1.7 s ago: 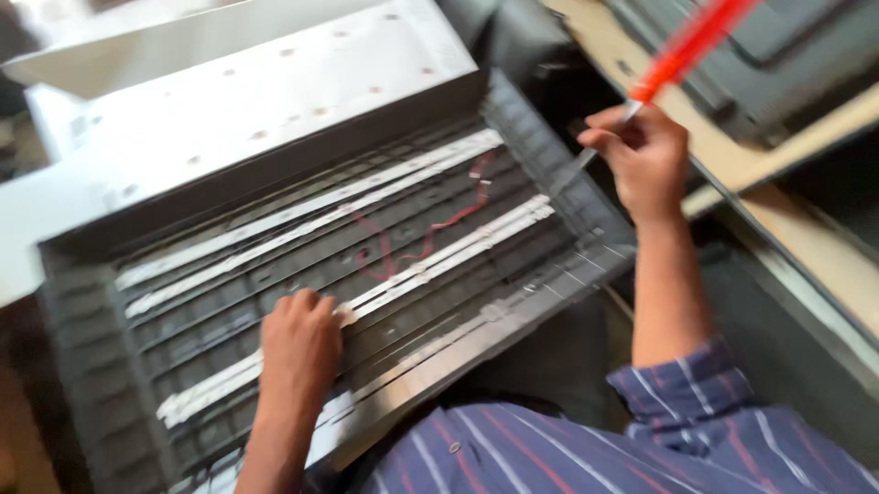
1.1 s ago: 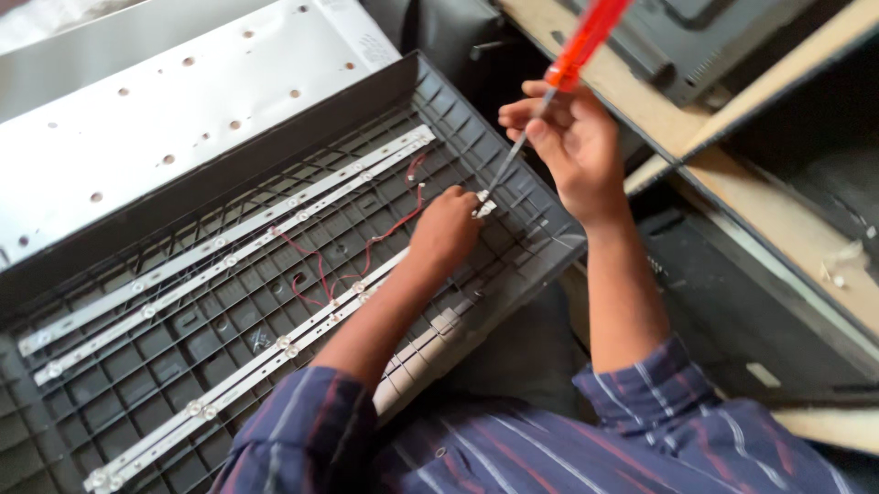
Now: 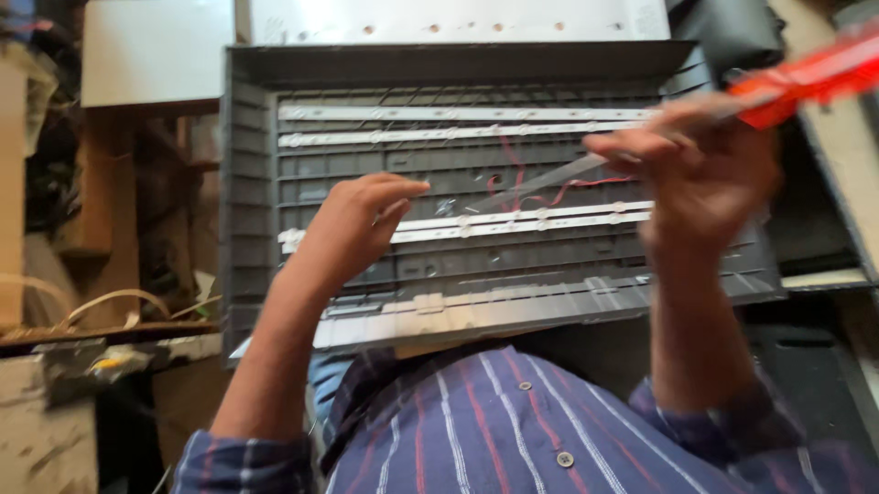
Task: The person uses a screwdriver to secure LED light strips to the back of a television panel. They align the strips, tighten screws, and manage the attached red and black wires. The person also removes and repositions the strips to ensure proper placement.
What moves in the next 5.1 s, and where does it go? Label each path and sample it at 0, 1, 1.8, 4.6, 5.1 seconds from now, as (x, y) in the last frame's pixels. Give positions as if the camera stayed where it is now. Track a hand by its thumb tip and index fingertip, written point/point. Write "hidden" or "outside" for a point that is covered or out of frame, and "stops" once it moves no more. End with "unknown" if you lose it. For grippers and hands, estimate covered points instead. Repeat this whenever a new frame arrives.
red-handled screwdriver: (700, 117) (220, 150) (212, 153) hidden (535, 152)
left hand: (408, 206)/(421, 188) (295, 247)/(290, 243) (292, 228)/(278, 222) outside unknown
right hand: (651, 128)/(664, 122) (204, 185)/(201, 153) (211, 193)/(189, 172) unknown

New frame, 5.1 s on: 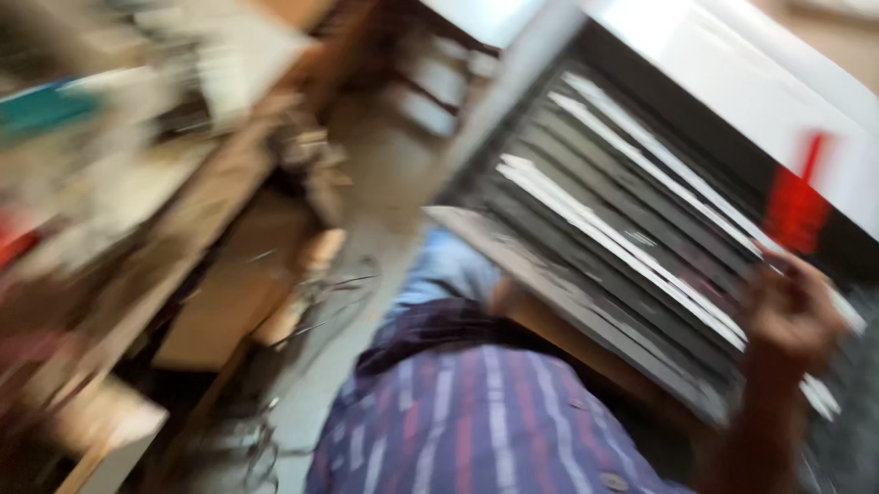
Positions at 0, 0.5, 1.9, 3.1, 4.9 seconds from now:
red-handled screwdriver: (788, 254) (650, 344) (641, 338) stops
white LED strip with long red wire: (646, 274) (646, 274) (747, 244) (639, 281) (639, 283)
white LED strip with short red wire: (651, 265) (651, 265) (682, 268) (712, 231) (712, 231)
right hand: (783, 270)/(765, 262) (653, 346)/(653, 328) (694, 297)/(708, 290) (801, 391)/(813, 384) (816, 393)/(826, 381)

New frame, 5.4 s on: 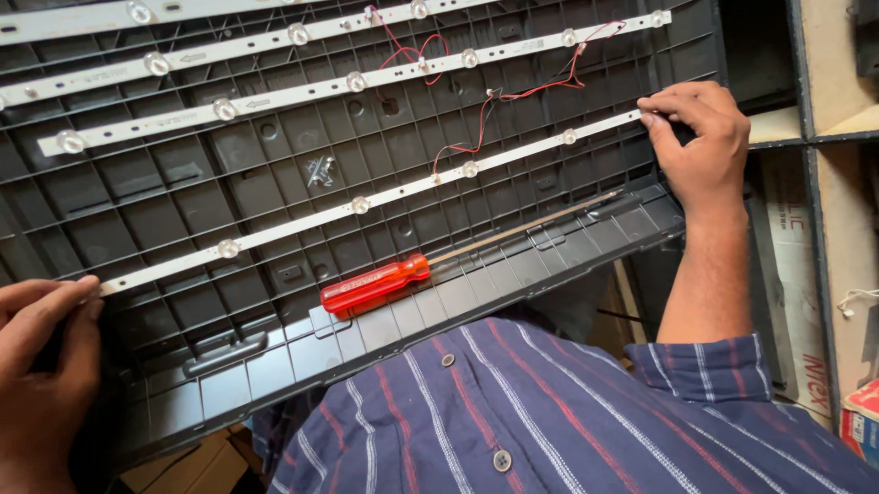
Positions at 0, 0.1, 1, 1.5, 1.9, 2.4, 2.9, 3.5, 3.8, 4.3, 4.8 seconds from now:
red-handled screwdriver: (464, 252) (464, 252) (464, 252) (490, 236) (740, 193) (761, 232) (782, 241) (837, 216) (697, 150) (655, 135) (596, 131)
white LED strip with long red wire: (405, 191) (405, 190) (411, 190) (411, 190) (411, 190) (411, 190) (411, 190) (408, 198) (391, 194) stops
small metal screw: hidden hidden hidden hidden hidden (426, 293) (430, 296) (469, 227) (409, 206) (383, 208) (376, 246)
left hand: (88, 313)/(86, 304) (87, 314)/(85, 304) (236, 240)/(242, 217) (332, 179)/(318, 186) (367, 268)/(363, 255) (414, 312)/(415, 285) (411, 313)/(416, 294) (411, 269)/(399, 214) (411, 265)/(382, 204) (409, 263)/(378, 201) (408, 272)/(379, 211)
right hand: (653, 119)/(648, 105) (651, 118)/(647, 105) (552, 220)/(544, 200) (540, 226)/(534, 216) (778, 185)/(757, 178) (689, 256)/(722, 239) (670, 261)/(710, 237) (651, 225)/(720, 173) (541, 181)/(620, 121) (500, 172)/(555, 113) (435, 198)/(462, 150)

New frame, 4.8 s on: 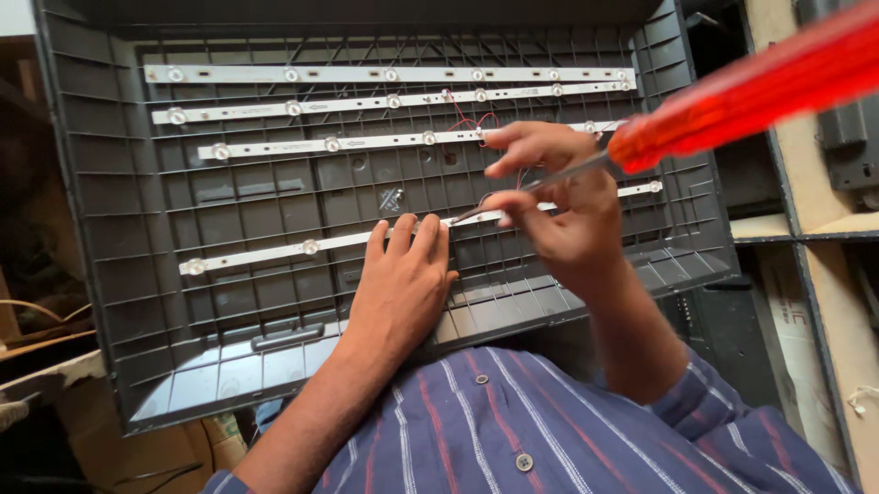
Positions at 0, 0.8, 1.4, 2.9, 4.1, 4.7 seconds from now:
red-handled screwdriver: (618, 154) (609, 148) (592, 159) (622, 154) (752, 143) (684, 143)
white LED strip with long red wire: (439, 224) (438, 229) (439, 232) (452, 226) (419, 228) (463, 220)
small metal screw: (452, 222) (455, 242) hidden hidden hidden hidden
left hand: (452, 279)/(437, 223) (453, 287)/(438, 231) (429, 280)/(420, 228) (184, 279)/(183, 264) (186, 268)/(183, 233) (198, 274)/(192, 256)
right hand: (502, 189)/(525, 157) (519, 193)/(525, 167) (523, 201)/(509, 188) (520, 193)/(513, 182) (683, 198)/(706, 193) (644, 187)/(664, 186)

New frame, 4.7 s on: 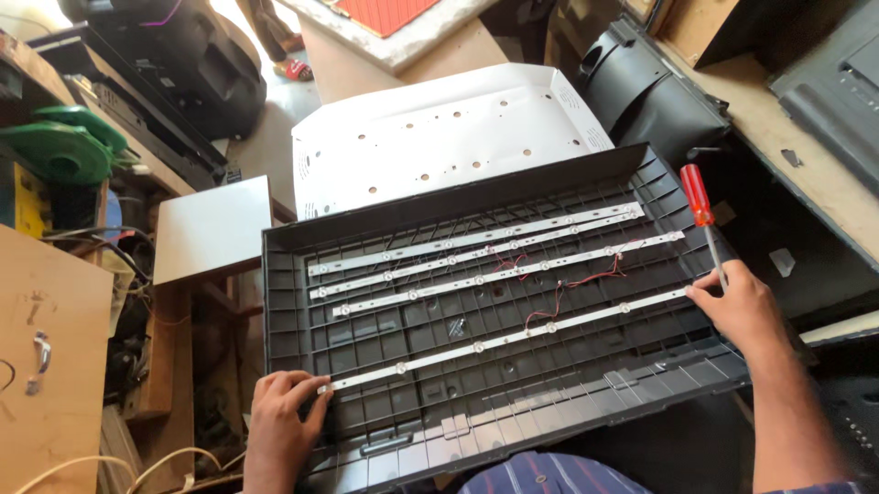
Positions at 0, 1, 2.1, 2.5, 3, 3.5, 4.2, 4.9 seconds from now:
red-handled screwdriver: (711, 244) (570, 388) (553, 127) (559, 157) (528, 136) (480, 142) stops
left hand: (328, 393)/(325, 380) (339, 350)/(335, 333) (478, 265)/(484, 246) (474, 321)/(480, 307) (482, 273)/(482, 266) (475, 244)/(469, 242) (474, 234)/(476, 226) (487, 216)/(484, 209)
right hand: (690, 287)/(711, 283) (592, 388)/(577, 378) (523, 182)/(524, 160) (523, 224)/(525, 197) (513, 177)/(516, 168) (471, 173)/(476, 159) (463, 183)/(484, 176) (473, 180)/(464, 169)

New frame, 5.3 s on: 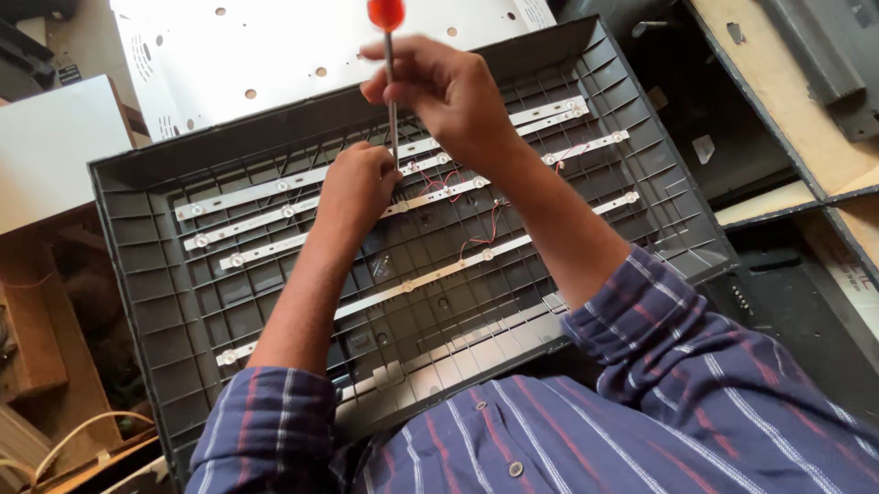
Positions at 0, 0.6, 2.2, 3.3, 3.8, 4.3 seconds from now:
red-handled screwdriver: (387, 38) (566, 75) hidden (60, 120) (69, 129) (410, 87)
left hand: (401, 173)/(391, 169) (405, 254)/(401, 254) (195, 222)/(188, 214) (203, 212)/(188, 204) (221, 228)/(205, 225) (374, 279)/(362, 280)
right hand: (391, 87)/(371, 59) (552, 77)/(566, 56) unknown

